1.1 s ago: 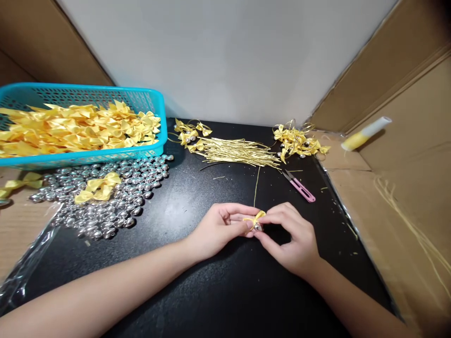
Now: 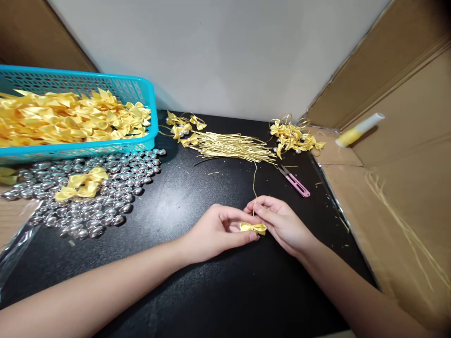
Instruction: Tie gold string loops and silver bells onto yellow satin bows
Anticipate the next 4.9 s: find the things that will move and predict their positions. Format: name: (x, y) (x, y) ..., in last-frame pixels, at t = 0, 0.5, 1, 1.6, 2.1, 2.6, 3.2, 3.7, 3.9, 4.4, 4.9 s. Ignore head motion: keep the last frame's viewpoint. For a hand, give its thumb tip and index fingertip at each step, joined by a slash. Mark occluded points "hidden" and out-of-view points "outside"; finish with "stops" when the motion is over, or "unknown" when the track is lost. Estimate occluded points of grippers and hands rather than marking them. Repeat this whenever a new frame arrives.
yellow satin bow with silver bell and thread: (254, 228) (260, 247) (256, 245) (252, 244) (262, 254) (257, 253) (255, 253) (252, 252) (255, 252) (250, 258) (252, 254)
left hand: (258, 239)/(263, 226) (255, 250)/(268, 249) (244, 234)/(256, 225) (248, 244)/(261, 225) (245, 270)/(265, 250) (251, 248)/(259, 244) (256, 262)/(247, 250) (259, 260)/(264, 232) (257, 260)/(268, 243) (250, 280)/(265, 250) (246, 300)/(272, 254)
right hand: (251, 205)/(249, 210) (265, 195)/(263, 199) (314, 170)/(313, 171) (306, 174)/(301, 175) (292, 179)/(287, 180) (289, 178)/(285, 181) (285, 180)/(281, 182) (283, 181)/(278, 182) (277, 179)/(273, 182) (247, 168)/(244, 173) (243, 161)/(242, 163)

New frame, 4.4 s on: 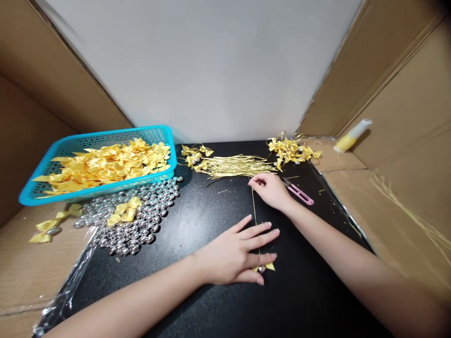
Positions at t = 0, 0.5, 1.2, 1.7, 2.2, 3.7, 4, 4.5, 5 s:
gold string for loop: hidden hidden (241, 183) (251, 213) (253, 202) (252, 213) (251, 211) (251, 216) (255, 217)
left hand: (264, 287)/(276, 259) (261, 307)/(282, 262) (261, 263)/(272, 233) (239, 209)/(237, 210) (241, 213)/(243, 215) (245, 213)/(249, 217) (241, 209)/(244, 201) (243, 213)/(247, 211) (244, 217)/(250, 216)
right hand: (252, 184)/(249, 188) (248, 178)/(247, 179) (267, 179)/(264, 184) (271, 200)/(263, 199) (272, 200)/(265, 201) (256, 210)/(259, 210) (258, 209)/(259, 207) (258, 214)/(259, 213) (259, 211)/(258, 209)

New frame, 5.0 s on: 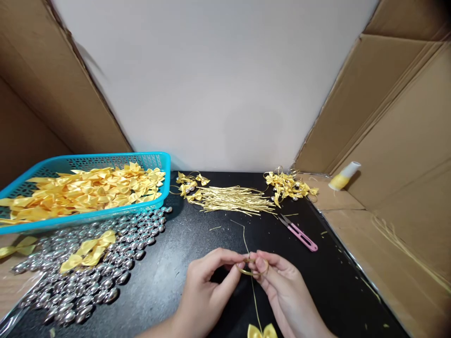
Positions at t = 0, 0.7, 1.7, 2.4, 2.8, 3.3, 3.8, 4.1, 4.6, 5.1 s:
yellow satin bow with silver bell and thread: (261, 333) (261, 333) (261, 333) (261, 333) (261, 333) (261, 333) (261, 333) outside outside (294, 326)
gold string for loop: (254, 269) (258, 285) (252, 281) (254, 282) (254, 279) (253, 283) (264, 280) (267, 277) (272, 271) (276, 260)
left hand: (240, 266)/(247, 266) (251, 278)/(249, 286) (246, 272)/(248, 281) (251, 278)/(253, 284) (249, 276)/(249, 287) (249, 277)/(251, 286) (258, 330)/(252, 308) outside/(253, 326) outside outside/(276, 336)
right hand: (258, 261)/(256, 256) (251, 271)/(254, 265) (252, 270)/(246, 269) (253, 267)/(251, 276) (258, 266)/(250, 273) (255, 270)/(252, 279) (266, 267)/(266, 277) (269, 266)/(269, 275) (274, 261)/(274, 271) (280, 253)/(278, 260)

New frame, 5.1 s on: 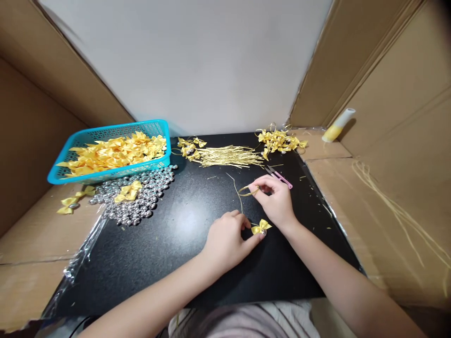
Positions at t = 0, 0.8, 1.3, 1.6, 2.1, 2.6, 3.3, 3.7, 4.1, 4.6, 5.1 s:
yellow satin bow with silver bell and thread: (261, 228) (236, 197) (236, 198) (236, 199) (234, 199) (234, 200) (233, 200) (234, 202) (235, 204) (237, 206) (239, 214)
gold string for loop: (248, 191) (245, 203) (242, 201) (241, 204) (241, 208) (240, 208) (238, 209) (237, 210) (238, 212) (239, 212) (240, 222)
left hand: (261, 235)/(248, 232) (238, 201)/(235, 202) (234, 199)/(238, 202) (237, 200)/(240, 203) (240, 204)/(240, 206) (240, 206)/(241, 206) (238, 204)/(239, 205) (238, 205)/(236, 207) (239, 209)/(237, 210) (239, 210)/(238, 212) (240, 219)/(240, 220)
right hand: (252, 186)/(249, 191) (245, 196)/(246, 200) (240, 195)/(241, 199) (242, 198)/(239, 200) (241, 198)/(237, 201) (241, 198)/(236, 201) (240, 199)/(236, 204) (247, 203)/(239, 194) (232, 181)/(234, 179) (236, 179)/(236, 182) (238, 200)/(236, 196)

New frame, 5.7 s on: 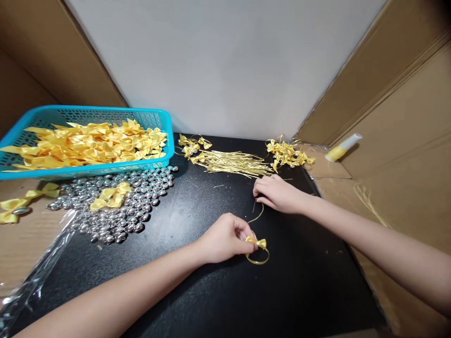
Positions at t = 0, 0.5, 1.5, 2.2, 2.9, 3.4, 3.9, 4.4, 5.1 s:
yellow satin bow with silver bell and thread: (256, 243) (257, 238) (255, 229) (253, 224) (255, 225) (251, 222) (250, 223) (249, 222) (249, 215)
gold string for loop: (258, 254) (258, 249) (256, 238) (257, 236) (255, 237) (254, 232) (253, 230) (253, 230) (250, 228)
left hand: (257, 251)/(255, 251) (259, 245)/(253, 247) (260, 236)/(257, 237) (259, 231)/(255, 231) (259, 234)/(253, 232) (256, 229)/(252, 230) (257, 228)/(253, 228) (254, 228)/(252, 229) (254, 221)/(250, 221)
right hand: (257, 199)/(257, 199) (256, 201)/(260, 205) (254, 205)/(251, 208) (261, 226)/(263, 231) (267, 208)/(263, 211) (240, 218)/(243, 211) (262, 145)/(263, 138) (262, 219)/(271, 240) (240, 236)/(242, 240)

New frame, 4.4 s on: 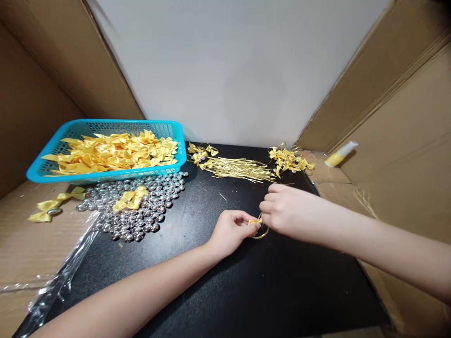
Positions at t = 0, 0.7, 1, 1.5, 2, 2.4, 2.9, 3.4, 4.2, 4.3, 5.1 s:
yellow satin bow with silver bell and thread: (256, 222) (255, 216) (242, 197) (235, 184) (247, 203) (246, 201) (245, 202) (262, 226) (264, 222) stops
gold string for loop: (259, 230) (257, 227) (241, 205) (229, 193) (244, 209) (240, 207) (234, 205) (250, 225) (253, 222) stops
left hand: (261, 228)/(258, 229) (260, 221)/(256, 221) (247, 201)/(243, 202) (241, 188)/(235, 189) (256, 203)/(249, 204) (252, 201)/(248, 202) (250, 202)/(248, 200) (267, 226)/(255, 229) (266, 220)/(261, 226) stops
right hand: (268, 218)/(277, 236) (248, 235)/(250, 239) (265, 223)/(265, 230) (290, 199)/(288, 198) (295, 198)/(298, 195) (290, 197)/(295, 198) (277, 206)/(276, 209) (315, 192)/(316, 195) (275, 230)/(276, 243) (276, 230)/(275, 243) (277, 231)/(279, 244)

